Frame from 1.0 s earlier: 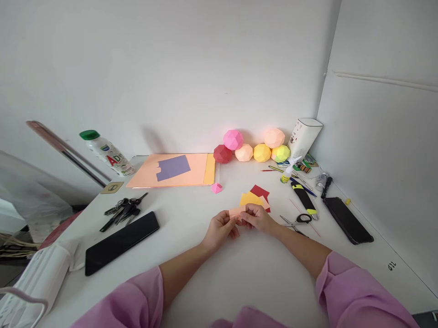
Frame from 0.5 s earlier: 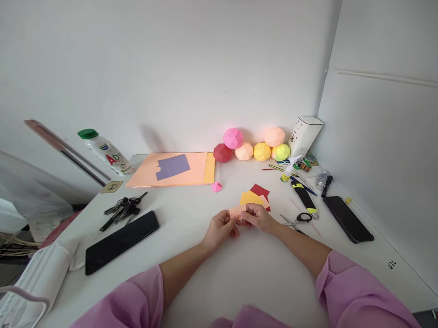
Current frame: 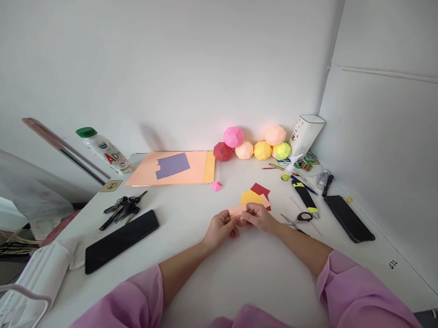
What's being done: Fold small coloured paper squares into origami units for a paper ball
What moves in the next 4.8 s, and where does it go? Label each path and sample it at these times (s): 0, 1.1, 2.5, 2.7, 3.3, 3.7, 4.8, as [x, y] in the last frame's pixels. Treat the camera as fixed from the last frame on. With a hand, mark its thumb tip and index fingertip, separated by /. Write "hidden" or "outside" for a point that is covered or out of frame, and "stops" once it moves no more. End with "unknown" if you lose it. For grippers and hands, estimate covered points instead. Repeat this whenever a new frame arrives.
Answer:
left hand: [241, 215]/[238, 220] [242, 217]/[239, 224] [236, 217]/[232, 220] [238, 214]/[236, 216] [234, 208]/[233, 216] [233, 210]/[235, 216] [231, 207]/[230, 216]
right hand: [241, 213]/[247, 218] [241, 216]/[249, 220] [243, 215]/[247, 217] [242, 215]/[244, 218] [241, 217]/[244, 222] [241, 215]/[245, 219] [241, 216]/[247, 227]

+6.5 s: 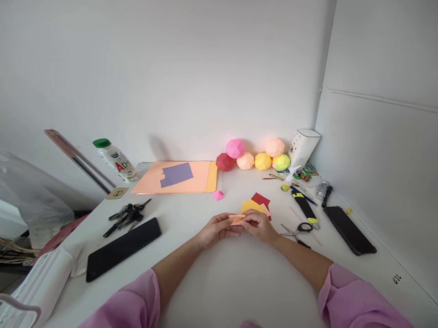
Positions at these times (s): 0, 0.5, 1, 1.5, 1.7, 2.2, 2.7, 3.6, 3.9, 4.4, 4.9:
left hand: [234, 218]/[241, 217] [239, 227]/[240, 222] [242, 225]/[239, 227] [242, 225]/[239, 229] [241, 226]/[238, 229] [240, 222]/[237, 226] [240, 222]/[239, 226] [242, 225]/[238, 231] [242, 231]/[239, 233] [239, 225]/[235, 229] [239, 228]/[234, 231]
right hand: [242, 223]/[242, 226] [242, 223]/[245, 226] [243, 223]/[247, 226] [243, 223]/[246, 225] [243, 223]/[246, 223] [240, 221]/[243, 226] [241, 221]/[245, 227] [241, 227]/[247, 230] [243, 232]/[245, 231] [244, 224]/[245, 223] [244, 225]/[247, 228]

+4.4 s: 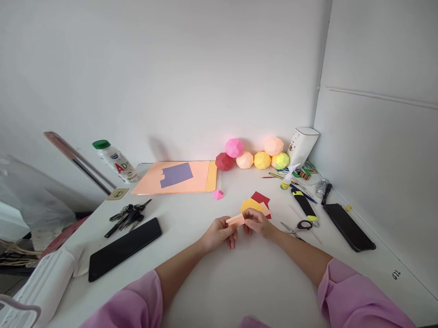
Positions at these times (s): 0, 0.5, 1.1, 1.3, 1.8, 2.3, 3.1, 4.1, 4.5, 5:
left hand: [239, 223]/[235, 228] [239, 227]/[234, 229] [241, 225]/[235, 231] [241, 226]/[234, 230] [241, 224]/[237, 230] [238, 221]/[231, 228] [237, 220]/[232, 218] [235, 221]/[231, 222] [235, 220]/[236, 213] [234, 219]/[234, 213]
right hand: [244, 223]/[245, 222] [243, 223]/[247, 226] [242, 225]/[245, 226] [244, 224]/[246, 226] [240, 229]/[245, 228] [247, 218]/[252, 220] [244, 221]/[239, 216] [245, 221]/[236, 220] [247, 225]/[238, 225] [241, 228]/[236, 219]

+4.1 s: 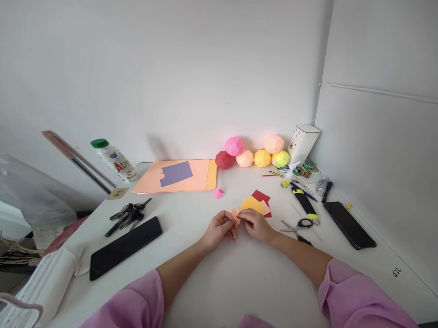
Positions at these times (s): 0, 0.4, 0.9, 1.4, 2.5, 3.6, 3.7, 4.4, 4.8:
left hand: [235, 220]/[231, 221] [235, 218]/[236, 211] [234, 218]/[234, 211] [234, 216]/[233, 218] [237, 221]/[235, 216] [238, 223]/[244, 218] [238, 222]/[243, 218] [236, 222]/[240, 213] [235, 223]/[241, 215]
right hand: [245, 220]/[236, 218] [247, 224]/[238, 224] [241, 226]/[236, 218] [244, 220]/[239, 218] [241, 220]/[247, 227] [242, 221]/[237, 224] [242, 220]/[237, 223] [241, 221]/[244, 226] [241, 222]/[247, 227]

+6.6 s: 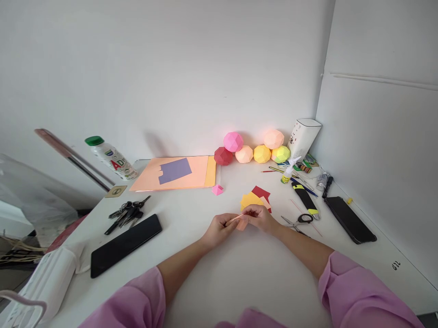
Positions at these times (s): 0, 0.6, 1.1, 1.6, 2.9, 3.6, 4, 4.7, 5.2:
left hand: [240, 220]/[241, 226] [239, 218]/[238, 226] [238, 217]/[238, 216] [239, 218]/[238, 217] [232, 210]/[231, 214] [233, 218]/[231, 221] [233, 213]/[231, 215] [236, 217]/[233, 220] [233, 213]/[230, 217]

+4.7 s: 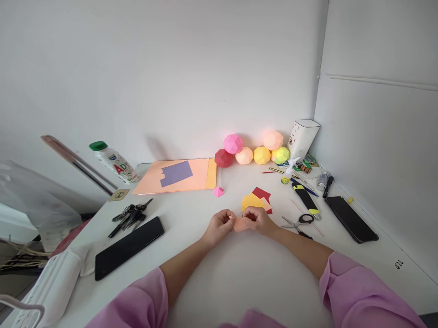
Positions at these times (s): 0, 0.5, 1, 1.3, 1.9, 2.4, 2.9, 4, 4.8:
left hand: [237, 219]/[234, 221] [233, 214]/[231, 218] [233, 210]/[230, 208] [232, 210]/[229, 206] [234, 212]/[229, 212] [236, 214]/[235, 205] [238, 220]/[239, 210] [239, 221]/[244, 225] [239, 221]/[246, 220]
right hand: [245, 221]/[247, 222] [242, 219]/[246, 221] [244, 213]/[246, 215] [244, 214]/[244, 214] [241, 217]/[239, 204] [241, 217]/[247, 219] [241, 219]/[250, 225] [243, 219]/[242, 216] [244, 217]/[243, 216]

